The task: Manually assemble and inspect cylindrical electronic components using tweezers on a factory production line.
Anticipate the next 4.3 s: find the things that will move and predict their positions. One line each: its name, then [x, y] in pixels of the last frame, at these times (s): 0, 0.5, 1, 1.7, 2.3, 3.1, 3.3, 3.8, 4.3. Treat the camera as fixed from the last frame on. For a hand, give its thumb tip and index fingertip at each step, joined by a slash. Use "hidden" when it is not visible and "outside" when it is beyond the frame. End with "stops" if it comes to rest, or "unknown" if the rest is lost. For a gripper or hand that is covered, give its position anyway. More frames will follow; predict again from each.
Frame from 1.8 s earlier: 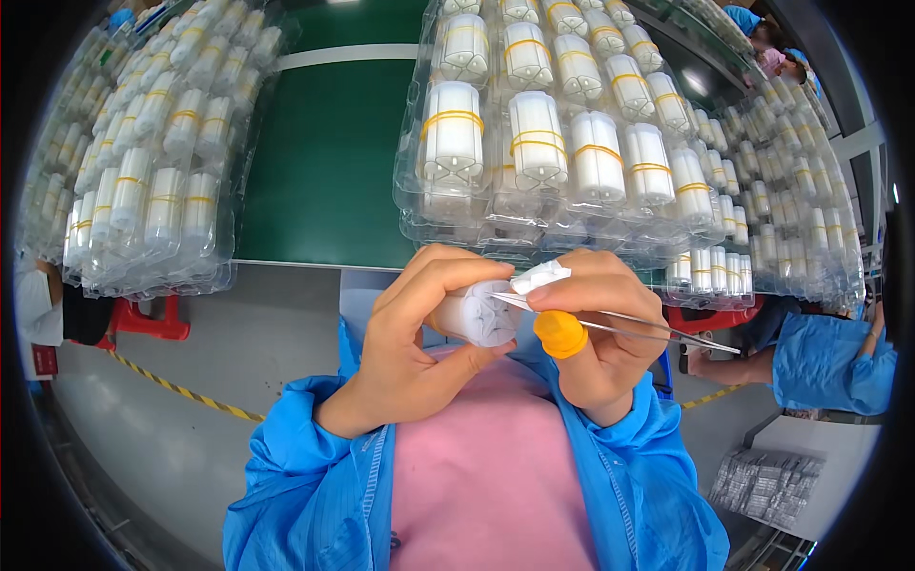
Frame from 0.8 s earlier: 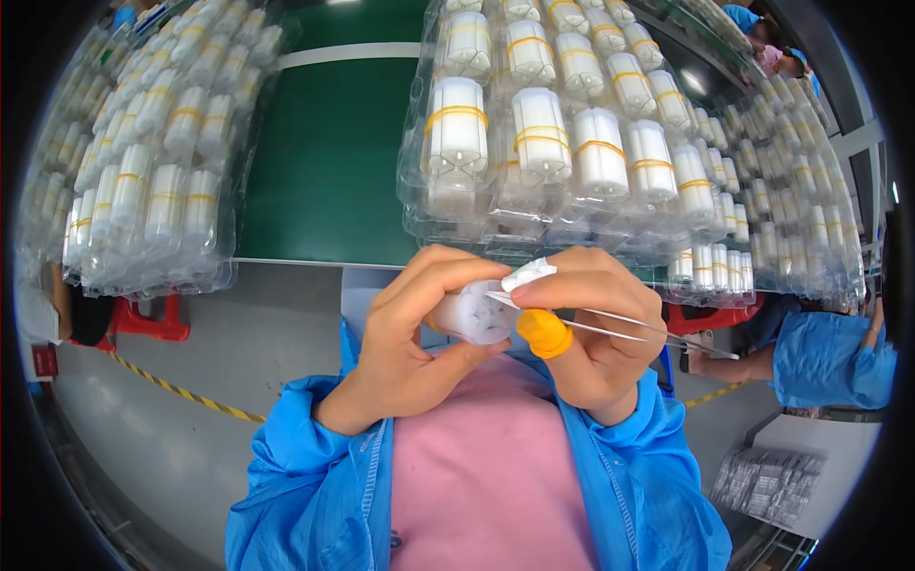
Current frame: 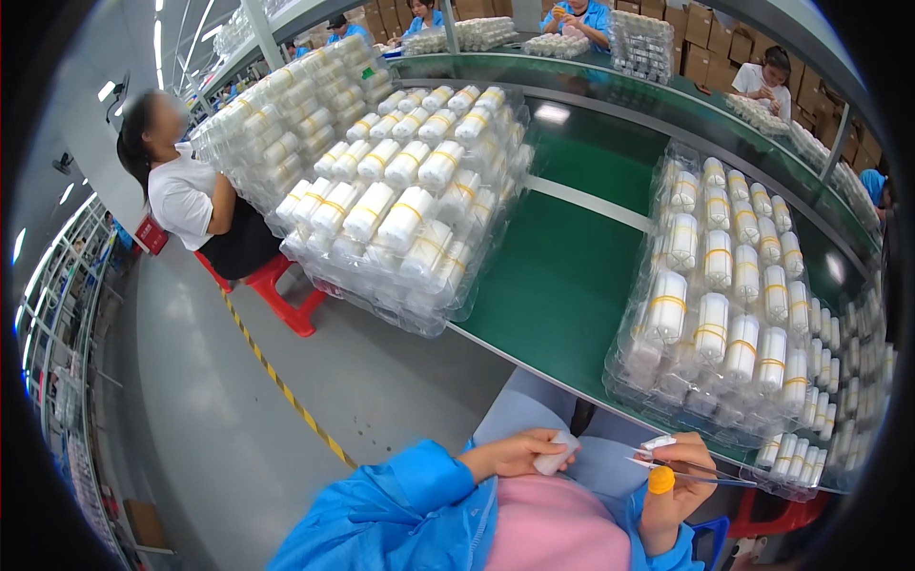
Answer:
white cylindrical bundle with yellow rubber band: [556, 453] [607, 429] [617, 451] [608, 454] [606, 455] [608, 450] [608, 451] [607, 448] [600, 447]
metal tweezers with white tips: [686, 473] [693, 475] [683, 492] [678, 480] [678, 479] [674, 483] [680, 478] [675, 479] [685, 457]
small folded white wipe: [658, 443] [671, 443] [664, 456] [656, 447] [652, 449] [644, 445] [652, 449] [649, 446] [640, 438]
left hand: [562, 446]/[578, 445] [612, 470]/[631, 411] [613, 479]/[644, 430] [607, 467]/[629, 431] [602, 461]/[626, 433] [600, 458]/[630, 429] [607, 463]/[628, 429] [608, 462]/[630, 428] [593, 450]/[629, 428]
right hand: [653, 467]/[662, 450] [660, 473]/[668, 452] [635, 485]/[657, 464] [636, 473]/[652, 454] [639, 469]/[650, 455] [630, 464]/[641, 450] [637, 468]/[649, 453] [628, 470]/[645, 452] [634, 454]/[641, 442]

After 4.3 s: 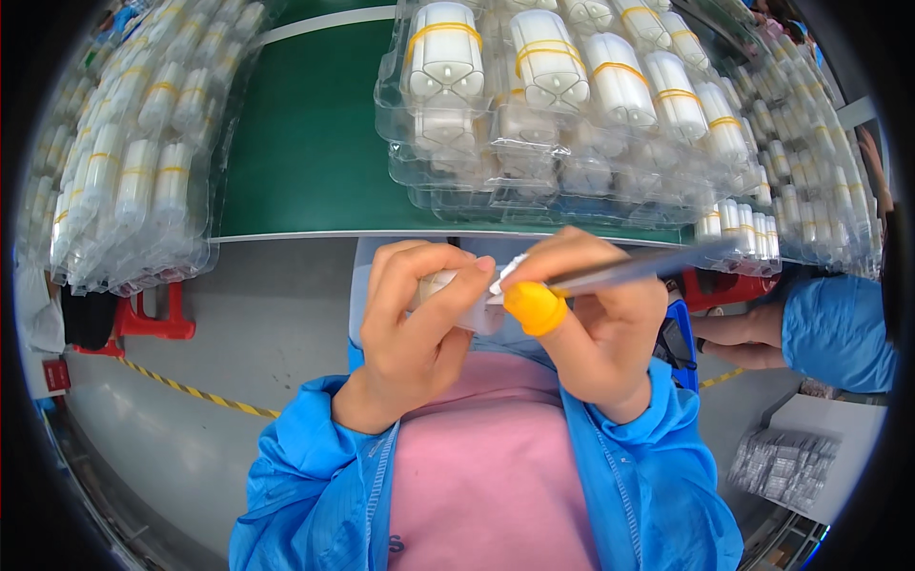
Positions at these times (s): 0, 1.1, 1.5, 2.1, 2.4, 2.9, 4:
white cylindrical bundle with yellow rubber band: [465, 301] [460, 297] [462, 298] [460, 295] [460, 294] [459, 299] [393, 282]
metal tweezers with white tips: [603, 277] [596, 294] [595, 299] [595, 292] [590, 290] [593, 301] [498, 269]
small folded white wipe: [508, 273] [520, 254] [523, 258] [520, 254] [514, 251] [524, 258] [421, 232]
left hand: [463, 305]/[487, 260] [482, 315]/[462, 255] [478, 314]/[464, 258] [482, 316]/[462, 255] [481, 314]/[462, 254] [483, 318]/[463, 256] [423, 301]/[389, 242]
right hand: [511, 301]/[513, 277] [514, 298]/[519, 268] [514, 301]/[518, 271] [513, 297]/[517, 263] [506, 296]/[510, 264] [512, 301]/[521, 272] [420, 277]/[413, 245]

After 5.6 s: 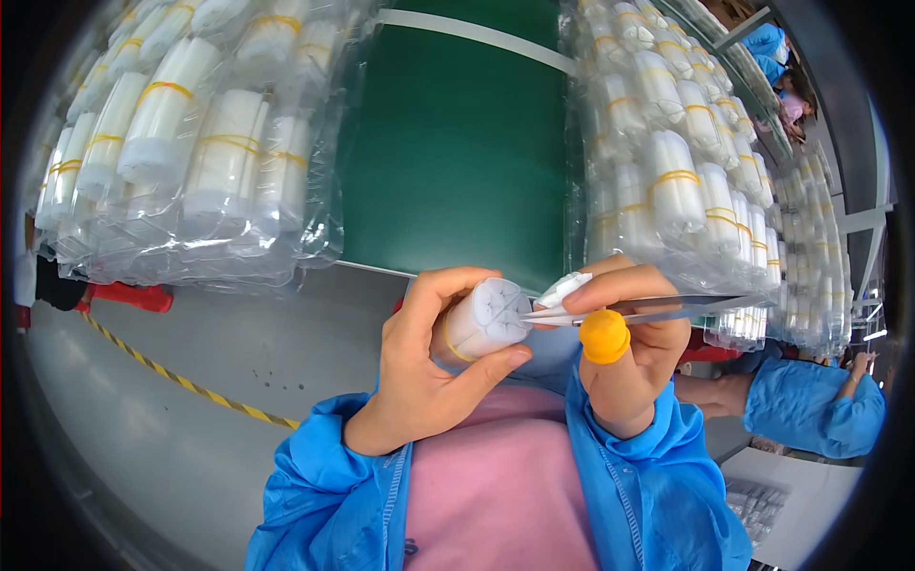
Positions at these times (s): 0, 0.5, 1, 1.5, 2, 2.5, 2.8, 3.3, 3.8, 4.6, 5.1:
white cylindrical bundle with yellow rubber band: [482, 320] [576, 349] [595, 349] [598, 354] [595, 354] [594, 350] [595, 350] [588, 347] [589, 351] stops
metal tweezers with white tips: [639, 310] [699, 347] [704, 367] [699, 371] [694, 377] [695, 369] [695, 368] [689, 378] [692, 375] [699, 364] [697, 364]
small folded white wipe: [563, 290] [646, 322] [662, 336] [656, 344] [650, 347] [651, 341] [652, 340] [637, 343] [646, 343] [658, 335] [656, 333]
left hand: [522, 351]/[491, 277] [589, 374]/[590, 310] [590, 367]/[617, 308] [592, 367]/[625, 315] [592, 370]/[619, 315] [590, 370]/[616, 312] [591, 372]/[618, 315] [585, 367]/[617, 315] [588, 370]/[615, 318] [591, 384]/[613, 325] [591, 381]/[611, 324]
right hand: [577, 328]/[574, 297] [648, 355]/[650, 329] [650, 371]/[661, 345] [645, 374]/[658, 353] [636, 378]/[651, 359] [640, 372]/[652, 349] [641, 372]/[653, 352] [627, 370]/[639, 354] [632, 376]/[646, 353] [647, 364]/[659, 346] [646, 361]/[657, 342]

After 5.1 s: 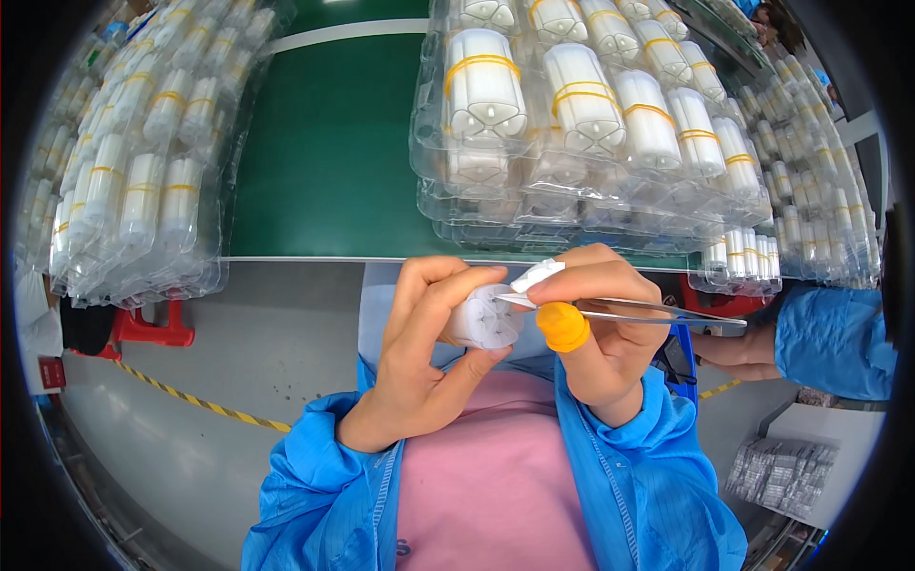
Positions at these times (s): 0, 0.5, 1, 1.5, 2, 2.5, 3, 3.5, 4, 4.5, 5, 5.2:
metal tweezers with white tips: [616, 310] [614, 313] [617, 307] [618, 297] [620, 328] [631, 339] [609, 340] [609, 334] [608, 324] [617, 314] [615, 325] [614, 324]
small folded white wipe: [536, 274] [531, 275] [537, 277] [532, 271] [554, 288] [560, 295] [539, 297] [537, 292] [528, 289] [538, 284] stops
left hand: [500, 347]/[495, 274] [501, 346]/[495, 273] [500, 344]/[499, 275] [504, 362]/[503, 281] [507, 369]/[502, 279] [509, 347]/[498, 269] [501, 335]/[502, 268] [499, 328]/[499, 261] [499, 333]/[498, 263] [496, 339]/[492, 262] [499, 342]/[498, 267] [502, 345]/[501, 268]
right hand: [534, 313]/[536, 285] [526, 315]/[530, 289] [533, 317]/[534, 292] [534, 316]/[535, 279] [547, 341]/[556, 295] [547, 343]/[557, 306] [525, 343]/[534, 309] [524, 339]/[531, 304] [523, 330]/[529, 303] [533, 327]/[536, 297] [524, 330]/[531, 301] [528, 329]/[537, 296]

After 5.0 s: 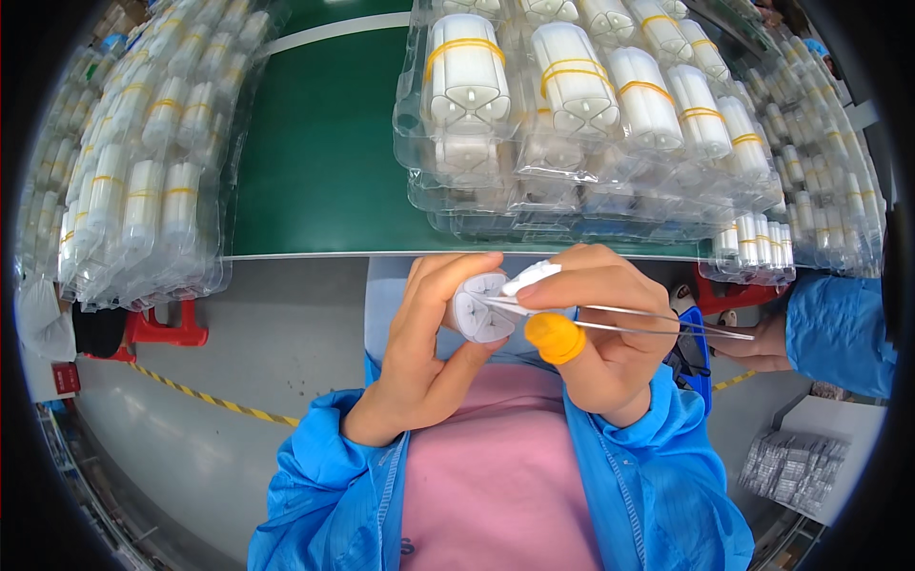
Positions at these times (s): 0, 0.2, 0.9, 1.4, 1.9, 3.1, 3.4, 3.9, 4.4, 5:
white cylindrical bundle with yellow rubber band: [480, 307] [483, 309] [475, 316] [481, 316] [484, 309] [468, 307] [476, 311] [475, 315] [366, 286] outside
metal tweezers with white tips: [615, 317] [613, 316] [614, 333] [615, 331] [614, 315] [625, 314] [618, 332] [621, 333] [654, 306] [644, 308]
small folded white wipe: [530, 277] [531, 272] [526, 280] [529, 280] [533, 270] [543, 277] [539, 292] [547, 293] [588, 274] [607, 288]
left hand: [499, 335]/[494, 257] [502, 338]/[497, 259] [502, 350]/[496, 268] [504, 343]/[500, 264] [504, 340]/[500, 263] [491, 338]/[479, 258] [497, 334]/[490, 264] [504, 337]/[492, 269] [457, 327]/[358, 205] outside
right hand: [519, 323]/[524, 293] [524, 321]/[530, 287] [521, 325]/[524, 298] [523, 326]/[526, 297] [527, 317]/[530, 287] [536, 323]/[542, 288] [527, 344]/[532, 311] [539, 346]/[549, 310] [582, 313]/[586, 285] [604, 312]/[603, 297]

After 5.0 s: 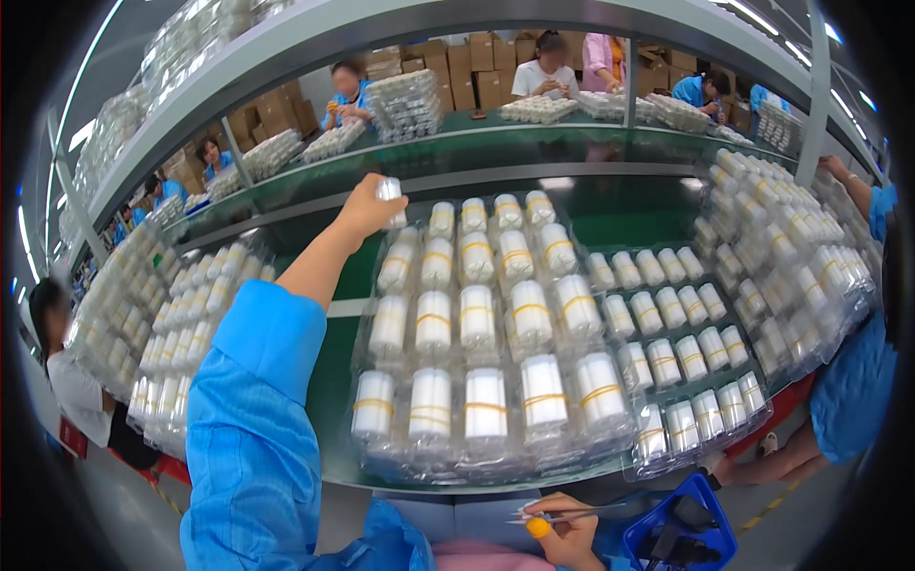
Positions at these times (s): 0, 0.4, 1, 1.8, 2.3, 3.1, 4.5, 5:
white cylindrical bundle with yellow rubber band: [390, 200] [396, 220] [409, 224] [409, 224] [409, 224] [409, 224] [409, 224] hidden
white cylindrical bundle with yellow rubber band: [442, 218] [442, 218] [425, 178] [360, 512] [407, 518] [416, 519] [415, 508] [427, 520]
metal tweezers with white tips: [566, 514] [569, 505] [553, 509] [507, 533] [446, 546] [448, 537] [463, 530] [475, 547]
small folded white wipe: [529, 504] [538, 494] [526, 492] [455, 512] [407, 521] [411, 512] [421, 505] [430, 519]
left hand: [404, 202]/[388, 188] [420, 218]/[400, 207] [411, 175]/[399, 155] [379, 533]/[358, 487] [422, 531]/[395, 498] [420, 529]/[398, 500] [423, 529]/[415, 494] [434, 537]/[418, 502]
right hand: [525, 522]/[527, 510] [535, 511]/[536, 501] [514, 513]/[513, 498] [454, 535]/[452, 522] [404, 547]/[406, 528] [409, 535]/[410, 517] [423, 525]/[416, 511] [426, 542]/[428, 526]

